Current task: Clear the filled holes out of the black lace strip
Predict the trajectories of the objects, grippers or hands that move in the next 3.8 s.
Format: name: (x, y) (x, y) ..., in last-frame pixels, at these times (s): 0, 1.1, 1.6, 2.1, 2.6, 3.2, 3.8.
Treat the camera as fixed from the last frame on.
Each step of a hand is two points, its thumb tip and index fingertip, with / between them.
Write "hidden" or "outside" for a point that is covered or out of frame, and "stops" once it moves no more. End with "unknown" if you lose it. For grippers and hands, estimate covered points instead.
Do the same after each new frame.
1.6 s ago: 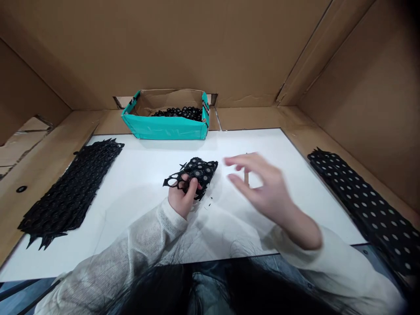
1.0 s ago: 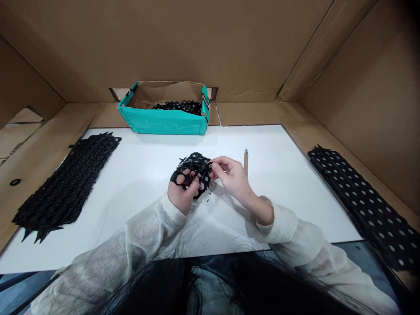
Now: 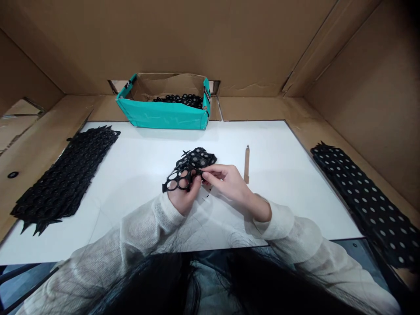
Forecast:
right hand: (203, 175)/(197, 172) (214, 173)/(206, 170) (237, 153)/(227, 145) (200, 172)/(198, 167) (213, 158)/(212, 163) (218, 154)/(220, 166) (203, 175)/(206, 176)

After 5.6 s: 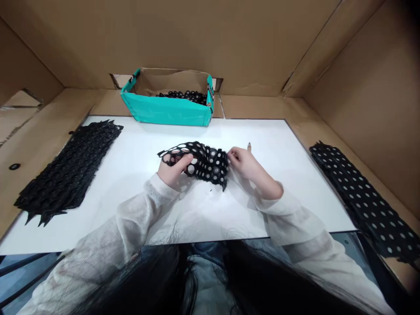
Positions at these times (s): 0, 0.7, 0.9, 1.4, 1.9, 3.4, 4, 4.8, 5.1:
left hand: (192, 154)/(188, 162) (187, 152)/(184, 155) (190, 154)/(185, 154) (173, 151)/(177, 148) (182, 149)/(177, 154) (191, 157)/(189, 154) (194, 163)/(193, 159) (193, 160)/(191, 158) (190, 155)/(188, 155)
right hand: (228, 158)/(227, 166) (178, 179)/(173, 178) (181, 175)/(175, 174) (202, 147)/(201, 151) unknown

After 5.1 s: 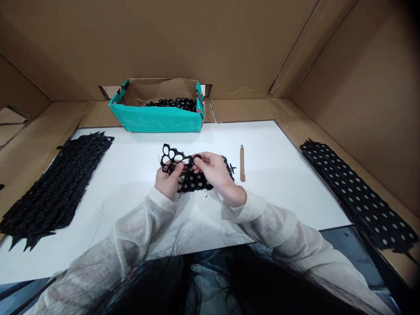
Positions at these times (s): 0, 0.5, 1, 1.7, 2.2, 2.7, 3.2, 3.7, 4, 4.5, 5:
black perforated lace strip: (193, 172) (182, 167) (183, 168) (186, 168) (184, 168) (190, 177) (191, 176) (192, 179) (191, 179) (194, 176) (195, 172)
small black ring: (197, 160) (185, 150) (215, 120) hidden hidden hidden hidden hidden hidden hidden hidden
left hand: (184, 162)/(182, 163) (173, 156)/(171, 158) (170, 160)/(169, 164) (172, 161)/(166, 162) (170, 162)/(163, 163) (185, 170)/(178, 169) (182, 172)/(173, 170) (185, 170)/(184, 166) (186, 171)/(186, 167) (182, 169)/(180, 168) (179, 169)/(177, 167)
right hand: (194, 158)/(191, 158) (183, 148)/(179, 148) (204, 123)/(199, 124) (184, 121)/(182, 114) (203, 155)/(207, 153) (185, 178)/(193, 176) (204, 161)/(204, 164) (189, 168)/(190, 169) (187, 169)/(189, 168) (205, 157)/(203, 158) (193, 181)/(196, 182)

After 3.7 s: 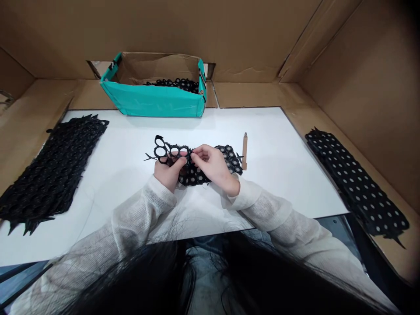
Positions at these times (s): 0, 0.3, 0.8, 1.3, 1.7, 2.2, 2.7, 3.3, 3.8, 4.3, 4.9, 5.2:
black perforated lace strip: (193, 166) (193, 166) (195, 164) (196, 159) (198, 159) (198, 160) (198, 159) (194, 163) (194, 164) (196, 161) (192, 166) (190, 166)
left hand: (186, 157)/(185, 153) (186, 158)/(186, 155) (183, 157)/(181, 155) (179, 156)/(177, 154) (183, 160)/(181, 157) (183, 158)/(179, 157) (188, 156)/(180, 157) (173, 154)/(172, 155) (189, 167)/(179, 167) (182, 182)/(181, 171) (180, 179)/(181, 168) (185, 170)/(181, 169)
right hand: (191, 155)/(191, 156) (188, 156)/(190, 156) (206, 144)/(205, 146) (195, 168)/(197, 169) (189, 171)/(191, 172) (191, 168)/(192, 172) (203, 154)/(202, 160) (196, 38)/(191, 48) (189, 88)/(190, 99) (181, 188)/(190, 185) (206, 157)/(205, 162) (195, 159)/(200, 162)

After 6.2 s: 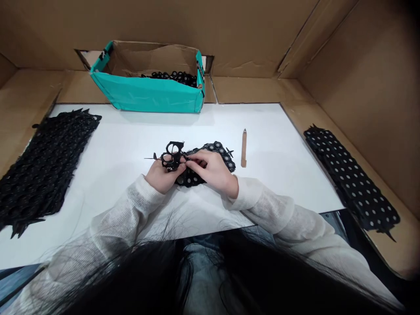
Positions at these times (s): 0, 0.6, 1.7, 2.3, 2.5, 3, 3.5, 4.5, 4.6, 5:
black perforated lace strip: (192, 164) (193, 166) (190, 166) (185, 163) (184, 164) (186, 160) (182, 158) (181, 159) stops
left hand: (187, 164)/(185, 162) (188, 166)/(185, 163) (187, 159)/(183, 155) (178, 154)/(174, 154) (182, 158)/(178, 157) (186, 164)/(177, 162) (178, 156)/(172, 157) (187, 164)/(175, 157) (183, 162)/(172, 157) (172, 154)/(163, 156)
right hand: (189, 161)/(186, 163) (196, 158)/(195, 163) (188, 154)/(183, 155) (211, 140)/(202, 144) (192, 160)/(186, 163) (183, 166)/(182, 166) (208, 148)/(203, 148) (197, 156)/(190, 159) (210, 147)/(204, 149) (204, 138)/(210, 155)

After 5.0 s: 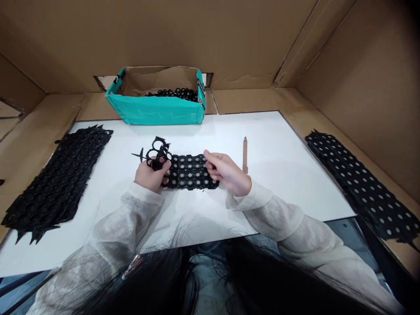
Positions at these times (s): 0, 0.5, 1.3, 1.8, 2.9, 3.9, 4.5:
black perforated lace strip: (182, 169) (184, 164) (178, 168) (175, 168) (172, 168) (176, 163) (179, 165)
left hand: (175, 163)/(166, 165) (188, 168)/(178, 166) (185, 165)/(180, 164) (173, 155)/(169, 160) (163, 156)/(159, 161) (184, 158)/(180, 166) (190, 167)/(181, 171)
right hand: (205, 148)/(211, 163) (189, 169)/(197, 175) (185, 166)/(193, 169) (218, 144)/(218, 155) (206, 161)/(201, 163) (197, 160)/(199, 171) (216, 152)/(211, 153)

